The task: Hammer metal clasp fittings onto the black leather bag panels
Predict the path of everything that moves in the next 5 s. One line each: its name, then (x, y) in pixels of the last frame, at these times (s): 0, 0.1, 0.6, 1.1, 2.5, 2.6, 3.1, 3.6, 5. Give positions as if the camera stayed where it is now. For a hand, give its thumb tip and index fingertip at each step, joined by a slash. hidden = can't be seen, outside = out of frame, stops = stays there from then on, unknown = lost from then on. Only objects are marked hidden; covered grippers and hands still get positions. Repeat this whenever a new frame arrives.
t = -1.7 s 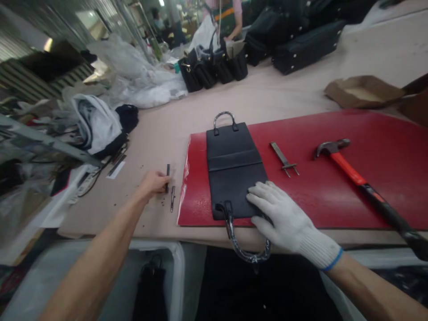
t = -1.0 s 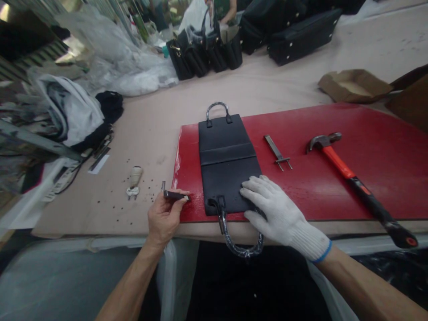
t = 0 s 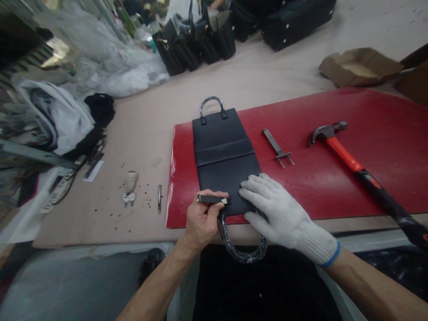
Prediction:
claw hammer with red and black handle: (361, 173) (361, 173) (361, 173) (361, 173) (405, 180) (411, 181) (330, 253) (332, 204) (269, 183)
flat dark metal punch: (212, 199) (211, 198) (214, 198) (220, 197) (226, 192) (227, 191) (227, 196) (227, 193) (222, 195)
left hand: (219, 201)/(221, 197) (219, 201)/(221, 197) (221, 200)/(226, 197) (225, 199)/(229, 196) (229, 200)/(232, 196) (229, 200)/(233, 197) (229, 200)/(234, 196) (230, 200)/(234, 197) (229, 197)/(233, 193)

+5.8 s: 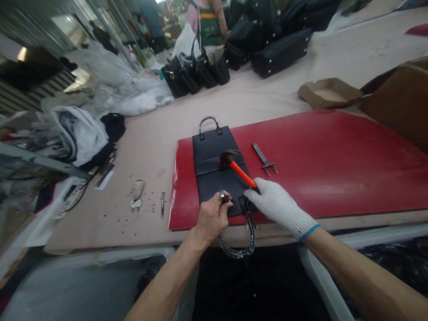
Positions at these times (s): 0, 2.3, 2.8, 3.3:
claw hammer with red and black handle: (256, 187) (336, 179) stops
flat dark metal punch: (224, 197) hidden (200, 191) (164, 203)
two-pronged metal tool with crossbar: (263, 159) (263, 159) (259, 165) (264, 176)
left hand: (228, 201)/(231, 198) (241, 209)/(241, 207) (210, 190)/(205, 188) (175, 202)/(173, 205)
right hand: (248, 190)/(255, 194) (262, 161)/(261, 153) (266, 174)/(267, 170) (264, 188)/(266, 183)

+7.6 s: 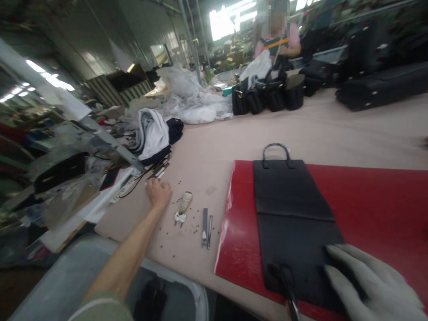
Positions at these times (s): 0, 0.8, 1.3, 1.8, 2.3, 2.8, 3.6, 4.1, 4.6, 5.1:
flat dark metal punch: (205, 227) (205, 227) (205, 227) (204, 232) (249, 251) (265, 254) (199, 215) (197, 220) (196, 224) (196, 224)
thin round metal punch: (210, 231) (210, 231) (210, 231) (210, 231) (210, 231) (210, 231) (210, 231) (210, 227) (296, 255) (300, 263)
left hand: (163, 181)/(160, 179) (214, 225)/(216, 225) (202, 222)/(199, 226) (205, 226)/(198, 225) (248, 245)/(236, 233) (267, 253)/(252, 238) (202, 218)/(201, 214) (213, 222)/(208, 221) (309, 262)/(292, 251) (305, 262)/(296, 258)
right hand: (327, 264)/(323, 250) (346, 294)/(337, 272) (341, 291)/(334, 272) (340, 293)/(336, 277) (342, 291)/(336, 278) (342, 292)/(338, 280) (339, 284)/(333, 271) (340, 288)/(335, 275) (343, 290)/(338, 277) (345, 291)/(339, 276)

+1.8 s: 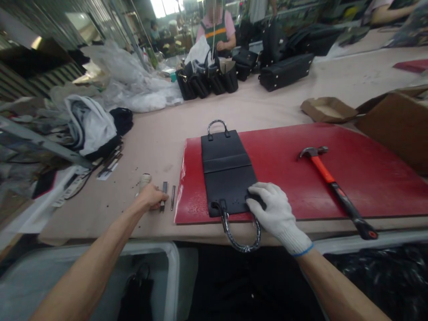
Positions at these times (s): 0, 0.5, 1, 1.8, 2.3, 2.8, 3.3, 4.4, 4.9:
flat dark metal punch: (164, 194) (191, 187) (202, 186) (161, 186) (161, 191) (160, 196) stops
thin round metal punch: (173, 197) (173, 197) (173, 197) (173, 197) (171, 191) (224, 184) (228, 189) stops
left hand: (169, 194)/(162, 195) (195, 189)/(190, 187) (207, 189)/(200, 186) (164, 189)/(164, 187) (173, 187)/(169, 188) (231, 185)/(224, 184) (231, 188)/(228, 188) (234, 191)/(235, 193) (235, 192)/(235, 194)
right hand: (250, 198)/(250, 191) (250, 196)/(249, 192) (251, 197)/(249, 192) (249, 193)/(249, 190) (250, 195)/(249, 190) (251, 195)/(250, 190) (252, 196)/(251, 190) (287, 188)/(284, 182) (328, 188)/(338, 186)

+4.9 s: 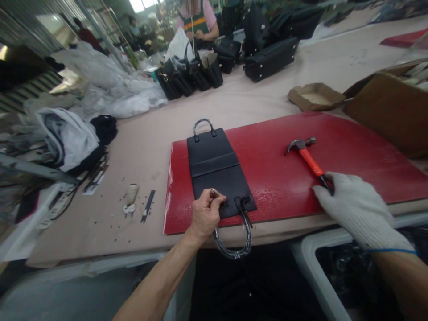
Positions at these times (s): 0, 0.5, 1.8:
claw hammer with red and black handle: (322, 178) hidden (314, 198)
thin round metal punch: (215, 193) (220, 197) (222, 198)

